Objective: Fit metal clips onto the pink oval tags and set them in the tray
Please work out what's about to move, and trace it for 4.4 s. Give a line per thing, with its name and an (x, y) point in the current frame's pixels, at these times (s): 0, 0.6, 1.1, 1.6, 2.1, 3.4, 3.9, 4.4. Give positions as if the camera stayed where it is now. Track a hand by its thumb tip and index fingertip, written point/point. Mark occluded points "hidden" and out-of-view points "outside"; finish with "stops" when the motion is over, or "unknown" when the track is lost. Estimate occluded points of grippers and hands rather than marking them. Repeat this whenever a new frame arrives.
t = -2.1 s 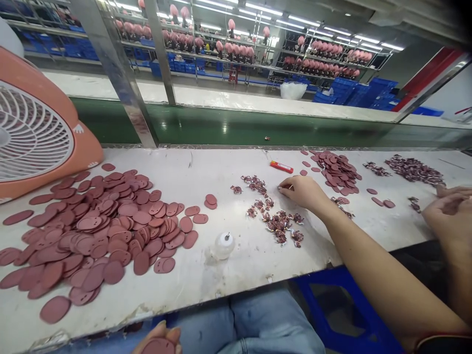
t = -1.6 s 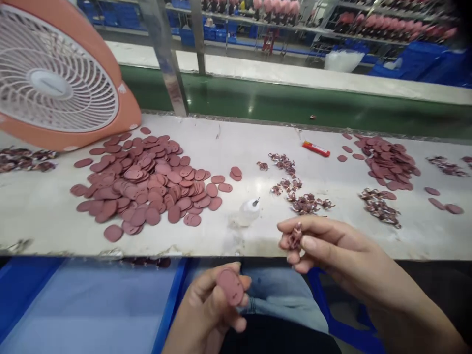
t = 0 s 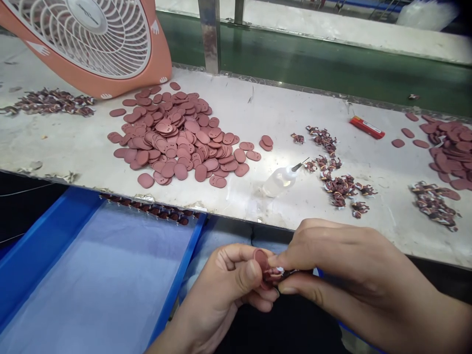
pink oval tag: (262, 265) (262, 268) (266, 272) (268, 288) (255, 264) (209, 259) (197, 235) (171, 237)
small maroon and silver clip: (275, 273) (278, 287) (288, 301) (278, 312) (273, 292) (214, 264) (199, 246) (162, 249)
left hand: (261, 260)/(273, 267) (267, 274)/(277, 277) (281, 291)/(285, 291) (289, 285)/(270, 289) (264, 284)/(269, 274) (195, 253)/(220, 270) (178, 241)/(192, 240) (168, 245)/(172, 249)
right hand: (282, 284)/(278, 287) (285, 296)/(269, 297) (292, 298)/(274, 296) (282, 291)/(278, 308) (280, 283)/(263, 285) (225, 268)/(204, 260) (209, 249)/(198, 244) (173, 258)/(167, 253)

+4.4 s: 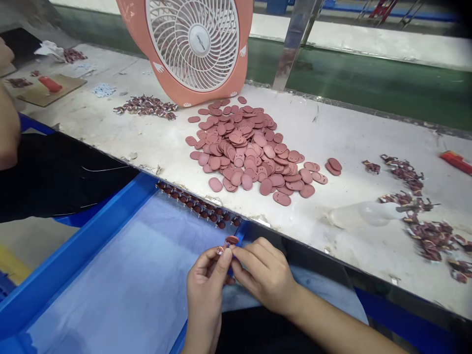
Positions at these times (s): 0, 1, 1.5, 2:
clear glue bottle: (365, 213) (365, 213) (365, 213) (385, 250)
left hand: (229, 248)/(227, 252) (229, 233)/(224, 230) (256, 228)/(249, 218) (324, 281)/(328, 291)
right hand: (236, 264)/(231, 256) (294, 282)/(286, 279) (377, 256)/(400, 244) (360, 258)/(340, 246)

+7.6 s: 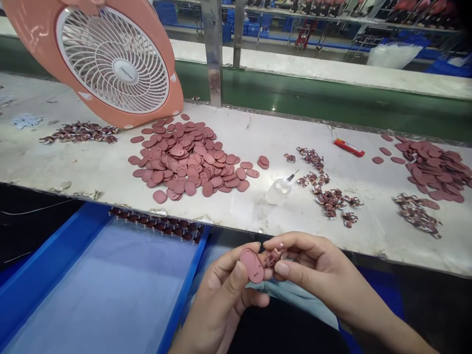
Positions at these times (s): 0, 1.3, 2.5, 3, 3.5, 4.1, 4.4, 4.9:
pink oval tag: (251, 265) (257, 276) (259, 283) (259, 283) (258, 276) (254, 267) (254, 271) (244, 266)
small maroon and silver clip: (274, 258) (257, 271) (242, 286) (242, 285) (244, 278) (246, 271) (247, 278) (240, 264)
left hand: (247, 257)/(257, 249) (254, 264)/(268, 270) (261, 280)/(274, 274) (262, 286)/(275, 280) (264, 271)/(274, 292) (255, 259)/(266, 259) (252, 261)/(267, 265) (239, 253)/(255, 260)
right hand: (280, 281)/(264, 250) (273, 301)/(265, 271) (283, 303)/(265, 298) (283, 312)/(268, 309) unknown

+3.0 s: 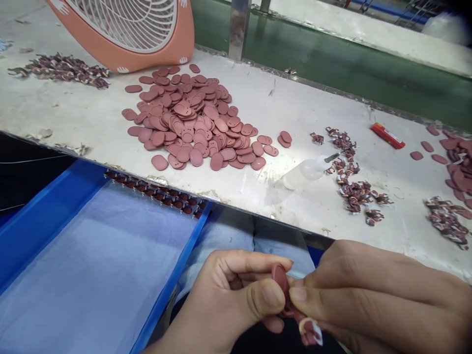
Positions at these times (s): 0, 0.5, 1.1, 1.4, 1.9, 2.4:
pink oval tag: (280, 282) (279, 273) (270, 259) (270, 264) (257, 256) (251, 252)
small maroon and silver clip: (307, 328) (294, 300) (283, 274) (283, 279) (267, 259) (259, 259)
left hand: (290, 291)/(298, 279) (291, 270)/(296, 294) (273, 251)/(284, 250) (270, 252)/(285, 258) (253, 241)/(270, 251) (249, 242)/(263, 246)

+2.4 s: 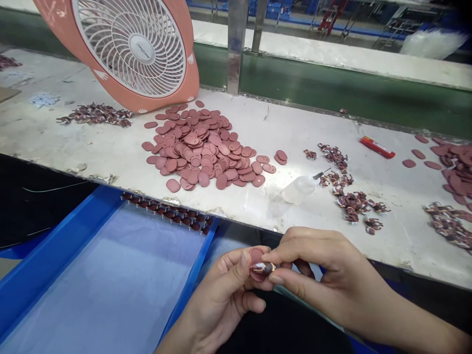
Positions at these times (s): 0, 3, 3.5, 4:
left hand: (254, 253)/(267, 256) (108, 207)/(100, 207) (188, 219)/(183, 200) (216, 240)/(226, 236)

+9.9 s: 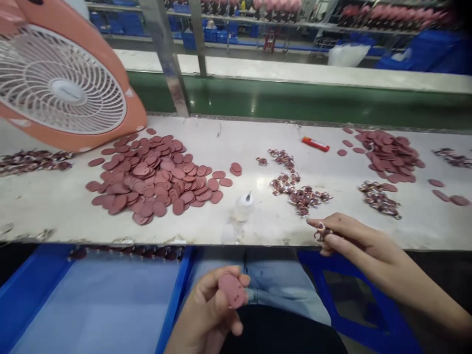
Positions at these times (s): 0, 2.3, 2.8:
pink oval tag: (232, 290) (226, 312) (220, 306)
small maroon and silver clip: (322, 232) (234, 339) (223, 317)
left hand: (230, 287)/(235, 271) (229, 322)/(242, 307) (216, 307)/(235, 304)
right hand: (325, 235)/(307, 227) (244, 316)/(225, 326) (236, 327)/(214, 318)

